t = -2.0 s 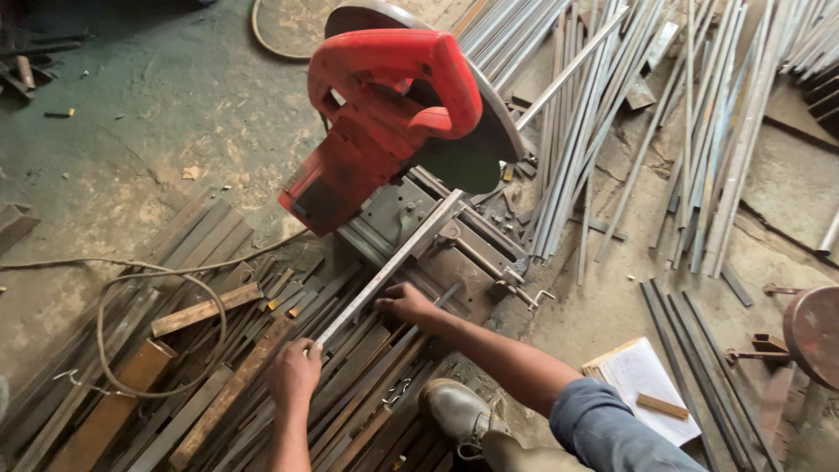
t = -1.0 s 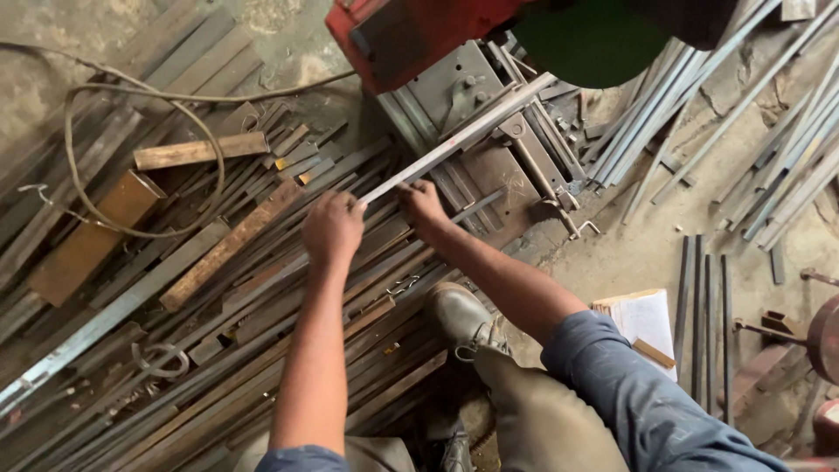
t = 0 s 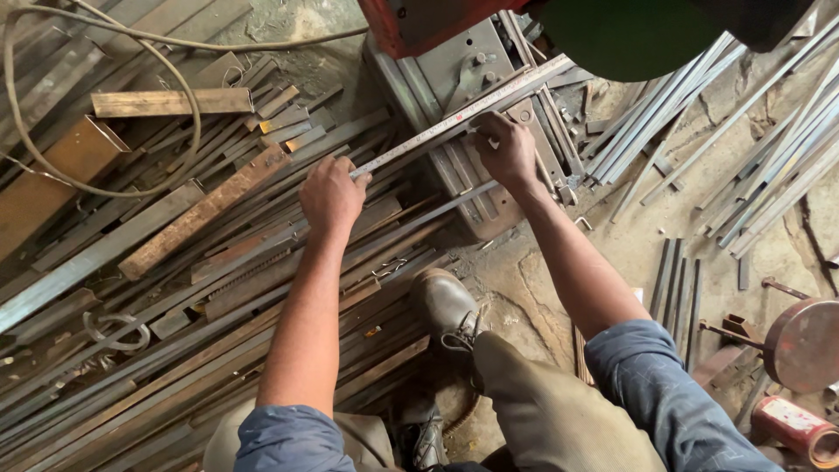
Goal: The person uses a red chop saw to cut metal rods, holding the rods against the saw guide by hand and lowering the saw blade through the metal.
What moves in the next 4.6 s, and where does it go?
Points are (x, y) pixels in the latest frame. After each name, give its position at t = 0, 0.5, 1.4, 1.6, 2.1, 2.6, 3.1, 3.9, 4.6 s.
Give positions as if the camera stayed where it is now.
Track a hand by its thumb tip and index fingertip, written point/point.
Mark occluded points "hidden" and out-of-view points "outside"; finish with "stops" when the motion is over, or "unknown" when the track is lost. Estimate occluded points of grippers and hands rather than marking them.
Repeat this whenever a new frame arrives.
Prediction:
tape measure: (351, 177) (353, 177) (355, 180) (359, 172) (365, 175) (362, 167) (370, 166) (422, 218) (506, 215)
small chalk stick: (473, 128) (470, 127) (516, 149) (525, 154) (567, 175) (555, 168) (557, 166) (548, 173) (548, 173)
left hand: (367, 178)/(347, 171) (369, 181)/(348, 171) (370, 181)/(351, 175) (370, 170)/(353, 166) (365, 168)/(350, 166) (372, 160)/(350, 156) (381, 158)/(360, 151) (430, 207)/(411, 192) (430, 181)/(409, 159)
right hand: (471, 134)/(474, 123) (474, 129)/(472, 127) (500, 151)/(501, 163) (505, 159)/(509, 147) (514, 170)/(510, 159) (517, 169)/(516, 158) (520, 156)/(513, 147) (580, 122)/(555, 130) (486, 204)/(496, 198)

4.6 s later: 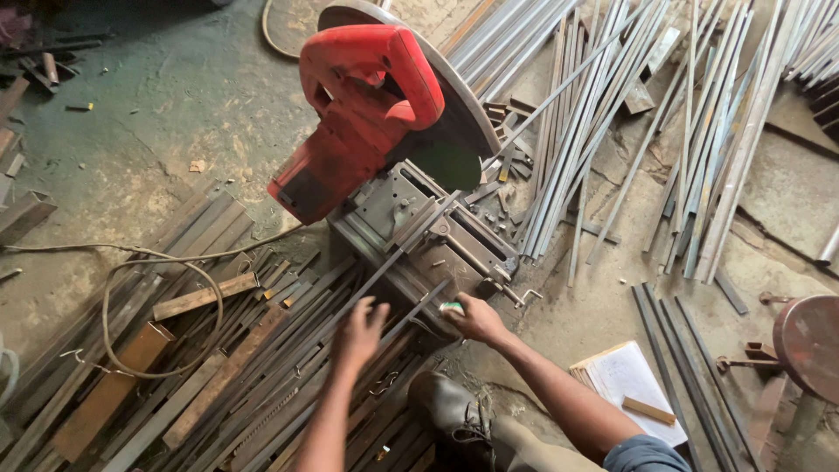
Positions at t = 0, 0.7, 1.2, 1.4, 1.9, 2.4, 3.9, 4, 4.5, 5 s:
red chop saw: (374, 125) (374, 125) (364, 125) (374, 135) (378, 145) (382, 142) (377, 150) (377, 153) (365, 167) (344, 153)
tape measure: (452, 311) (441, 311) (441, 311) (441, 311) (441, 311) (441, 311) (441, 311) (439, 293) (423, 283) (423, 283)
long dark metal rod: (363, 291) (359, 285) (363, 274) (361, 276) (363, 271) (364, 255) hidden hidden (345, 267) (345, 267)
left hand: (385, 305)/(370, 296) (318, 332)/(303, 331) (321, 318)/(307, 323) (317, 319)/(303, 324) (340, 292)/(333, 313) (363, 265)/(341, 264) (421, 263)/(405, 256) (437, 285)/(426, 274) (344, 289)/(317, 274) (327, 301)/(309, 301)
right hand: (444, 311)/(454, 306) (444, 231)/(442, 211) (377, 72)/(397, 56) (398, 126)/(414, 91) (403, 144)/(386, 78) (421, 127)/(416, 78) (409, 150)/(400, 108) (408, 151)/(407, 113) (448, 164)/(443, 146) (535, 173)/(528, 159)

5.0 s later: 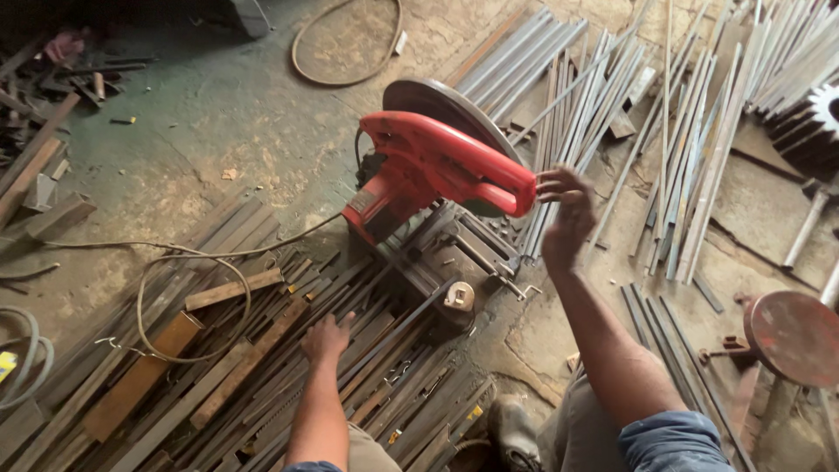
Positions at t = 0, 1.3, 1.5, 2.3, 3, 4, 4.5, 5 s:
red chop saw: (426, 164) (409, 114) (409, 114) (410, 158) (424, 167) (428, 155) (429, 161) (426, 152)
long dark metal rod: (371, 285) (364, 286) (378, 270) (372, 282) (376, 268) (378, 271) (378, 275) (376, 265)
left hand: (351, 315)/(331, 315) (336, 314)/(325, 315) (351, 295)/(341, 296) (356, 299)/(345, 297) (360, 286)/(349, 287) (363, 290)/(351, 295) (364, 294)/(349, 295) (363, 283)/(347, 287)
right hand: (565, 191)/(558, 179) (501, 228)/(521, 213) (486, 122)/(511, 85) (439, 160)/(456, 140) (467, 172)/(461, 140) (467, 178)/(456, 139) (469, 183)/(457, 146) (469, 168)/(459, 136)

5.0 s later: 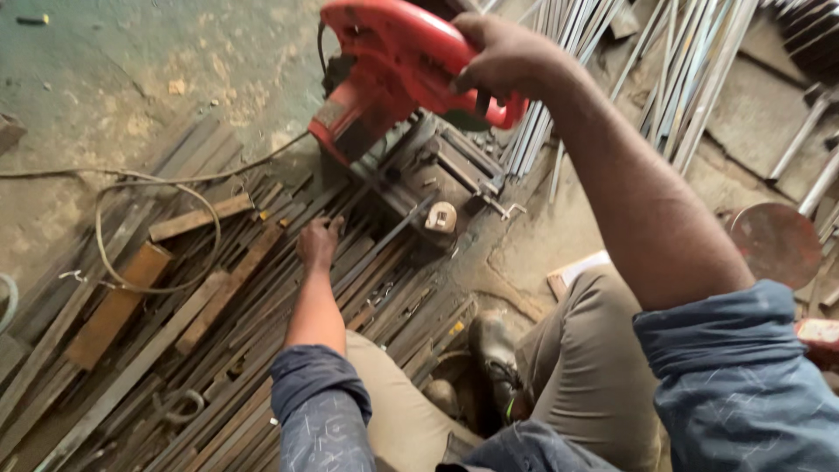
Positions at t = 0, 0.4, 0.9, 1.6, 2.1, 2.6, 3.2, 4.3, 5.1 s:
red chop saw: (406, 68) (407, 81) (411, 84) (412, 84) (416, 87) (415, 83) (415, 76) (426, 83) (394, 66)
long dark metal rod: (354, 201) (355, 201) (356, 203) (356, 202) (357, 201) (356, 206) (352, 203) (350, 196) (337, 178)
left hand: (341, 219)/(325, 223) (343, 222)/(327, 223) (345, 221)/(330, 222) (345, 220)/(332, 224) (347, 220)/(333, 222) (345, 216)/(335, 219) (341, 212)/(329, 214) (345, 223)/(328, 213) (359, 217)/(343, 207)
right hand: (456, 90)/(445, 49) (463, 104)/(443, 27) (469, 116)/(447, 28) (466, 116)/(440, 31) (468, 120)/(441, 36) (472, 125)/(452, 44) (463, 126)/(452, 57) (476, 121)/(455, 55) (418, 25)/(441, 23)

